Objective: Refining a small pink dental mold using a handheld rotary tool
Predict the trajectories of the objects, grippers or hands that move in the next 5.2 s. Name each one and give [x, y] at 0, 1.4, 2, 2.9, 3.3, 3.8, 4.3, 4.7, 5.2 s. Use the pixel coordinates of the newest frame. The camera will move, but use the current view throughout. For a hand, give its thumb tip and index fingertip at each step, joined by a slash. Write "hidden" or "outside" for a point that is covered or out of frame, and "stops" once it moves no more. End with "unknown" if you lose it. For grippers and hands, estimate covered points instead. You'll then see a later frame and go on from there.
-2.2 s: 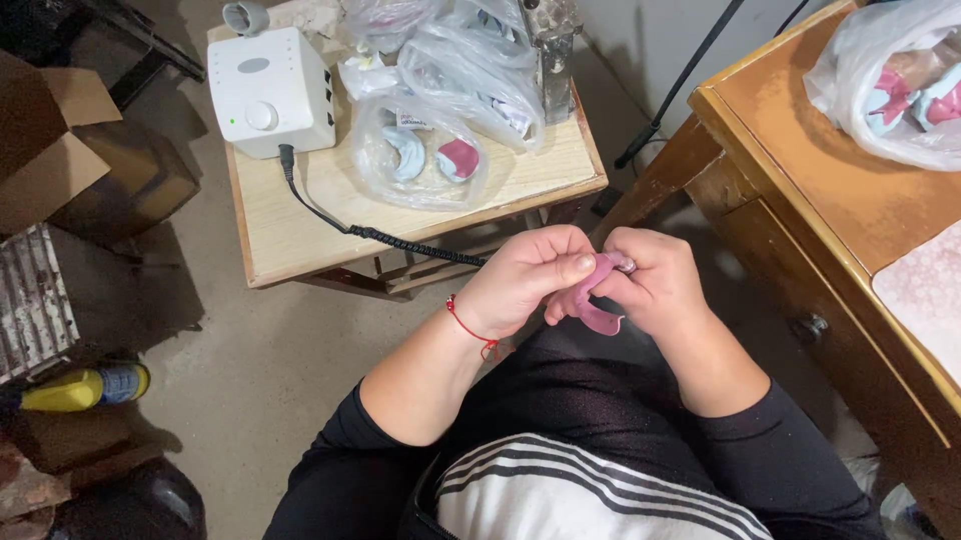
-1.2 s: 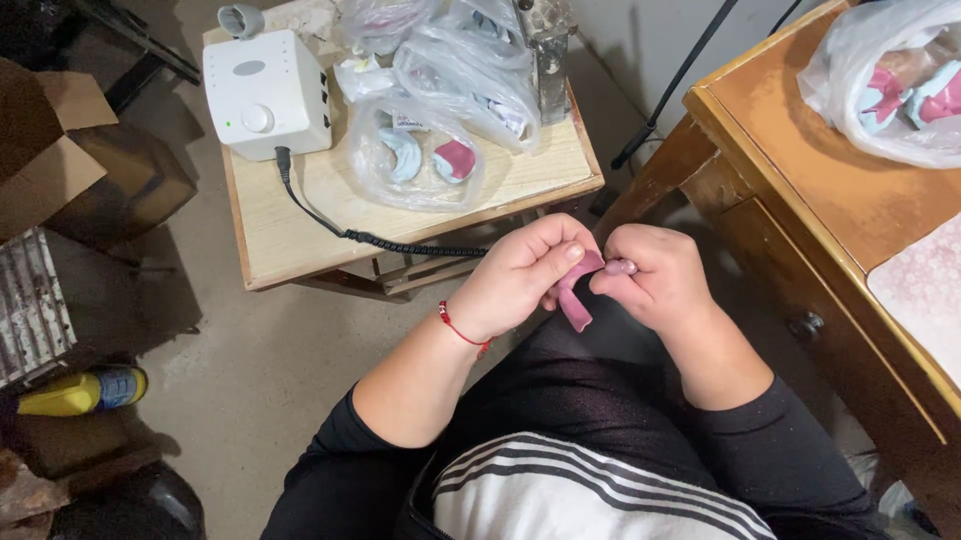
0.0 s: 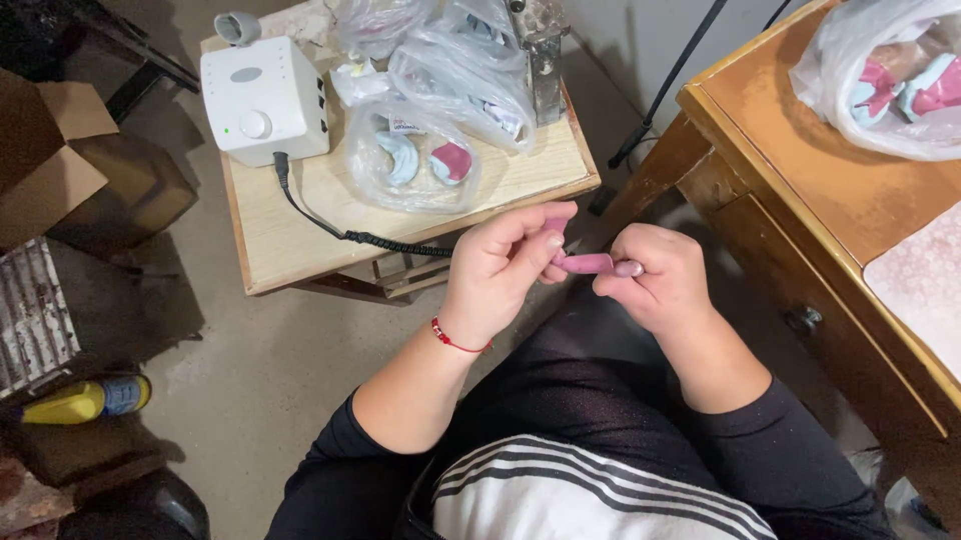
handheld rotary tool: [628, 268] [627, 252] [652, 254] [594, 259] [611, 250] [583, 265] [571, 252] [573, 240] [583, 242]
curved pink dental mold: [568, 256] [560, 241] [567, 262] [578, 250] [577, 263] [511, 267] [523, 282] [409, 146] [405, 151]
left hand: [558, 239]/[567, 211] [553, 232]/[577, 246] [554, 240]/[575, 252] [565, 253]/[577, 220] [569, 262]/[585, 238] [509, 276]/[495, 244] [494, 294]/[506, 277] [410, 175]/[404, 168] [418, 185]/[401, 152]
right hand: [586, 260]/[620, 272] [590, 246]/[599, 266] [600, 250]/[600, 268] [578, 254]/[585, 273] [601, 248]/[610, 260] [549, 276]/[547, 274] [536, 259]/[532, 271] [541, 245]/[535, 238] [549, 247]/[544, 241]

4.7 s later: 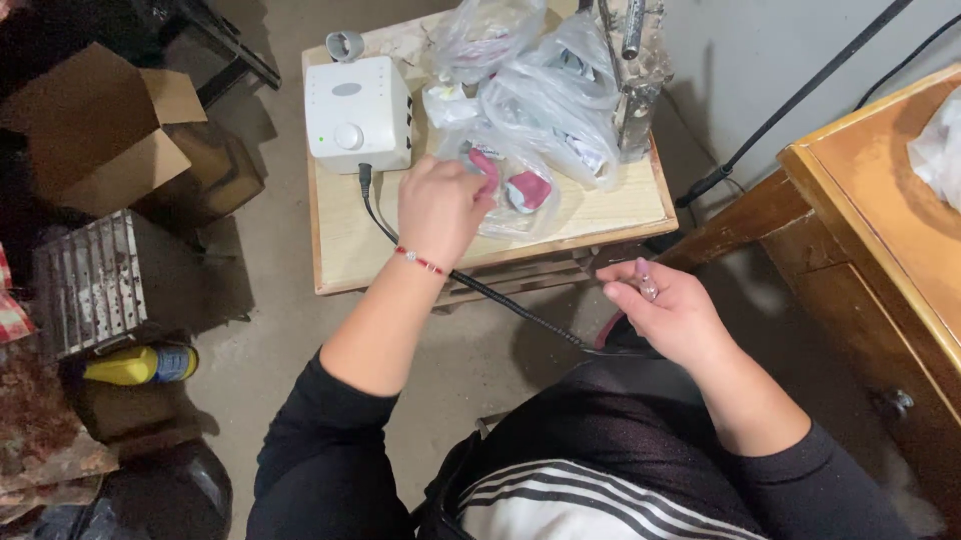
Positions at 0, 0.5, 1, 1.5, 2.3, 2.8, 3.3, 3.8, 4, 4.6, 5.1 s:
handheld rotary tool: [646, 287] [656, 288] [665, 290] [670, 270] [628, 178] [612, 183] [627, 213] [643, 219] [645, 220] [646, 224] [650, 228]
curved pink dental mold: [486, 171] [481, 175] [466, 165] hidden hidden hidden [460, 199] stops
light blue dental cast: hidden hidden hidden hidden [483, 95] [483, 95] [494, 102] [504, 110] [504, 111] [501, 113] [497, 103]
clear plastic bag of dental casts: [503, 183] [503, 183] [495, 182] [453, 173] [457, 163] stops
clear plastic bag of dental casts: [553, 125] [553, 125] [553, 125] [553, 125] [556, 155] [551, 129] stops
left hand: [487, 201]/[482, 194] [491, 210]/[481, 178] [468, 189]/[478, 184] [532, 175]/[532, 176] [543, 184]/[547, 154] [464, 91]/[466, 88] [491, 123]/[485, 112] [486, 125]/[485, 122] [489, 123]/[489, 121] [480, 112]/[480, 120] [487, 114]/[483, 109]
right hand: [612, 287]/[606, 278] [619, 289]/[613, 282] [627, 290]/[624, 282] [633, 274]/[627, 264] [597, 187]/[603, 129] [581, 191]/[574, 181] [595, 219]/[590, 215] [608, 223]/[604, 220] [605, 225]/[601, 221] [611, 229]/[607, 226] [611, 230]/[606, 226]

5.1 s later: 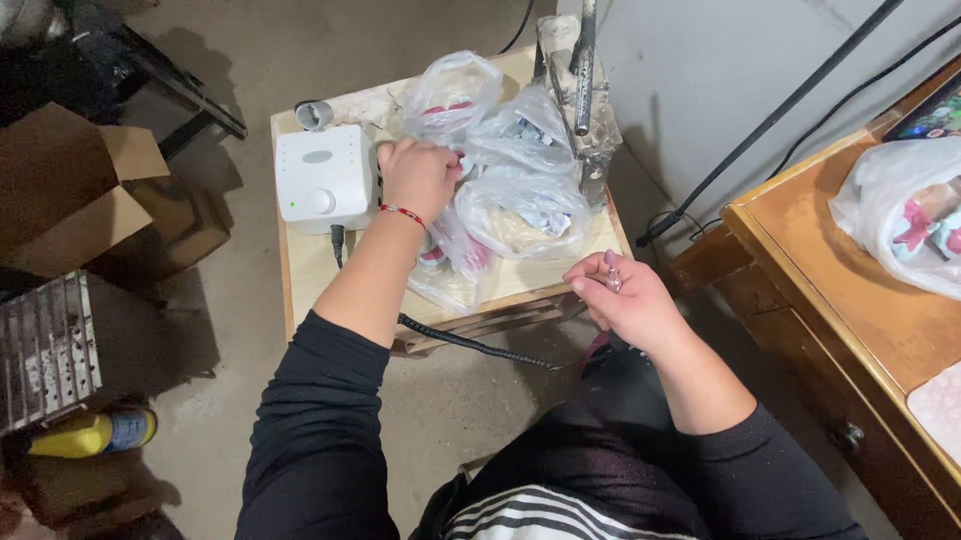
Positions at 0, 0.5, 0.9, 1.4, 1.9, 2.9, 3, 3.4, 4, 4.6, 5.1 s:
handheld rotary tool: [614, 279] [608, 277] [605, 277] [604, 278] [613, 258] [648, 284] [647, 287] [645, 291] stops
small jagged pink dental mold: [456, 158] [455, 166] [455, 165] [437, 150] [556, 249] [600, 280] [601, 277] [597, 283] [595, 291] [592, 298] [586, 298]
light blue dental cast: [464, 164] [460, 170] [462, 169] [448, 149] [576, 239] [607, 261] [603, 258] [601, 264] [604, 273] [600, 281] [597, 280]
left hand: [455, 173]/[451, 169] [451, 180]/[450, 166] [450, 178]/[444, 163] [448, 170]/[435, 133] [545, 259]/[570, 213] [579, 302]/[594, 252] [575, 298]/[582, 269] [575, 295]/[578, 282] [573, 300]/[591, 239] [565, 304]/[582, 256] [568, 306]/[580, 255]
right hand: [579, 282]/[573, 278] [573, 282]/[569, 278] [569, 283]/[565, 279] [569, 284]/[565, 281] [574, 262]/[570, 270] [615, 278]/[618, 306] [613, 280]/[620, 308] [605, 287]/[610, 312] [605, 286]/[618, 316] stops

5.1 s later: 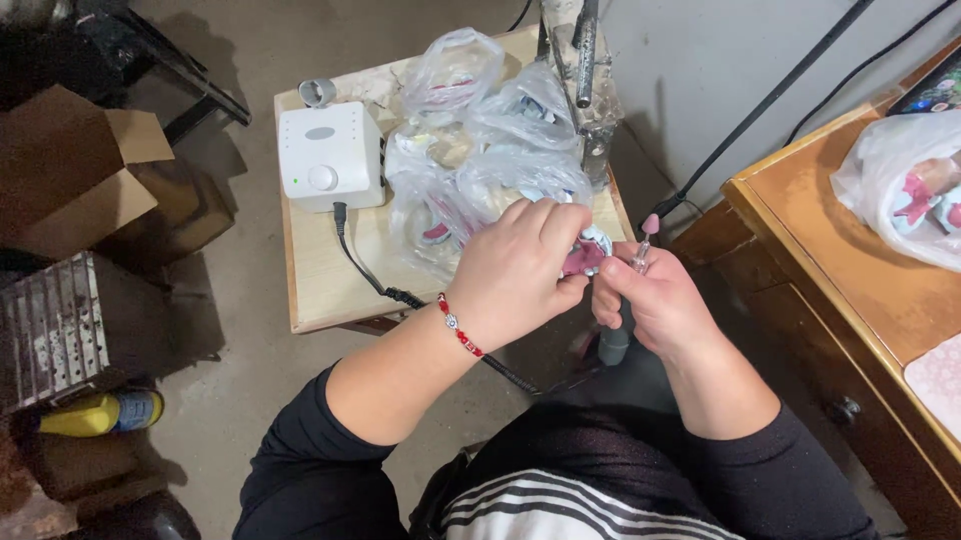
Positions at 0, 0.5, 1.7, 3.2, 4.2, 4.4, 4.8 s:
handheld rotary tool: [638, 262] [628, 257] [582, 267] [648, 273] [643, 298] [642, 296] [637, 290]
small jagged pink dental mold: [583, 256] [571, 252] [487, 262] [593, 263] [617, 293] [620, 289] [621, 285]
light blue dental cast: [595, 245] [584, 240] [518, 265] [451, 147] stops
left hand: [567, 276]/[579, 223] [569, 273]/[580, 217] [521, 288]/[519, 272] [593, 265]/[593, 259] [598, 287]/[603, 289] stops
right hand: [602, 260]/[613, 292] [589, 258]/[604, 283] [546, 277]/[540, 278] [606, 273]/[614, 289] [600, 304]/[648, 296] [600, 296]/[637, 295] [618, 276]/[631, 309]

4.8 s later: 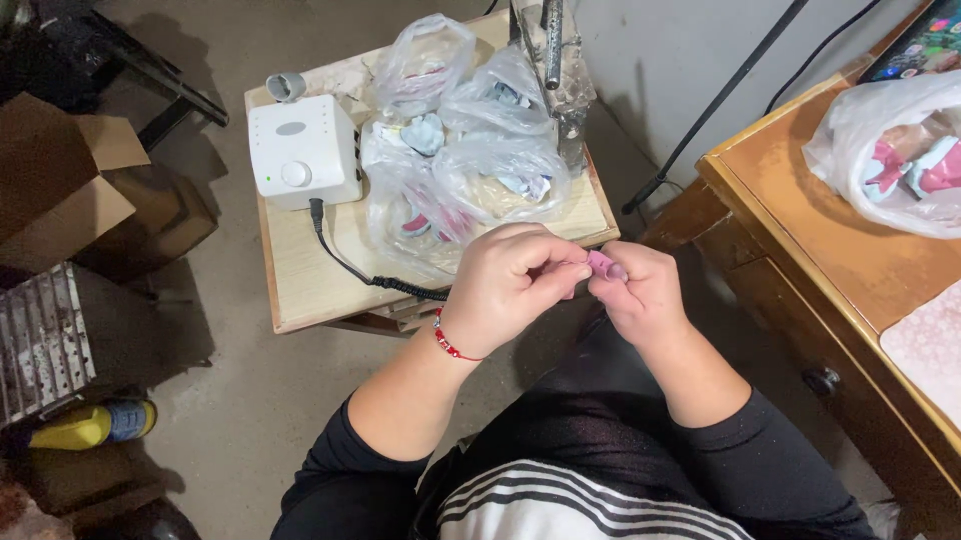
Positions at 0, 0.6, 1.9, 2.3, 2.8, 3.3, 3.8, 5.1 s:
small jagged pink dental mold: [598, 266] [598, 262] [599, 280] [603, 289] [599, 293] [589, 296] [590, 289] [591, 260]
left hand: [580, 264]/[583, 265] [585, 264]/[586, 261] [591, 275]/[587, 283] [596, 286]/[588, 294] [589, 291]/[579, 302] [581, 296]/[569, 300] [575, 287]/[570, 295] [582, 259]/[567, 272]
right hand: [598, 258]/[613, 291] [587, 263]/[593, 301] [591, 278]/[597, 297] [599, 278]/[598, 302] [589, 289]/[605, 281] [575, 287]/[608, 280] [577, 284]/[612, 282] [578, 287]/[620, 290]

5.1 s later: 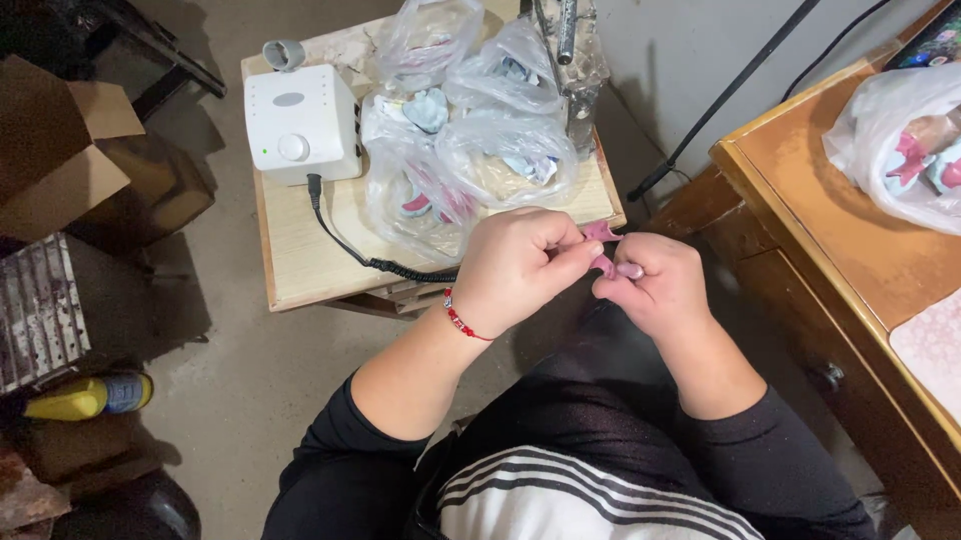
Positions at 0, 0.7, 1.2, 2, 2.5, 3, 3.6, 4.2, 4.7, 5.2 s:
handheld rotary tool: [631, 270] [624, 261] [625, 268] [641, 279] [645, 277] [640, 264] [635, 267] [665, 261] [669, 260] [625, 273]
small jagged pink dental mold: [601, 247] [604, 253] [612, 257] [615, 252] [613, 252] [604, 250] [595, 249] [598, 234] [600, 265] [612, 271]
left hand: [591, 246]/[575, 258] [591, 252]/[583, 266] [603, 253]/[595, 266] [605, 249]/[593, 266] [601, 253]/[590, 268] [593, 249]/[575, 266] [584, 247]/[562, 267] [588, 235]/[571, 259] [603, 270]/[612, 252] [609, 267]/[609, 249]
right hand: [584, 275]/[626, 279] [599, 307]/[616, 264] [614, 291]/[615, 289] [590, 275]/[621, 274] [600, 269]/[628, 274] [599, 254]/[632, 268] [595, 255]/[633, 268] [605, 258]/[607, 251] [611, 270]/[619, 280] [597, 266]/[613, 282]

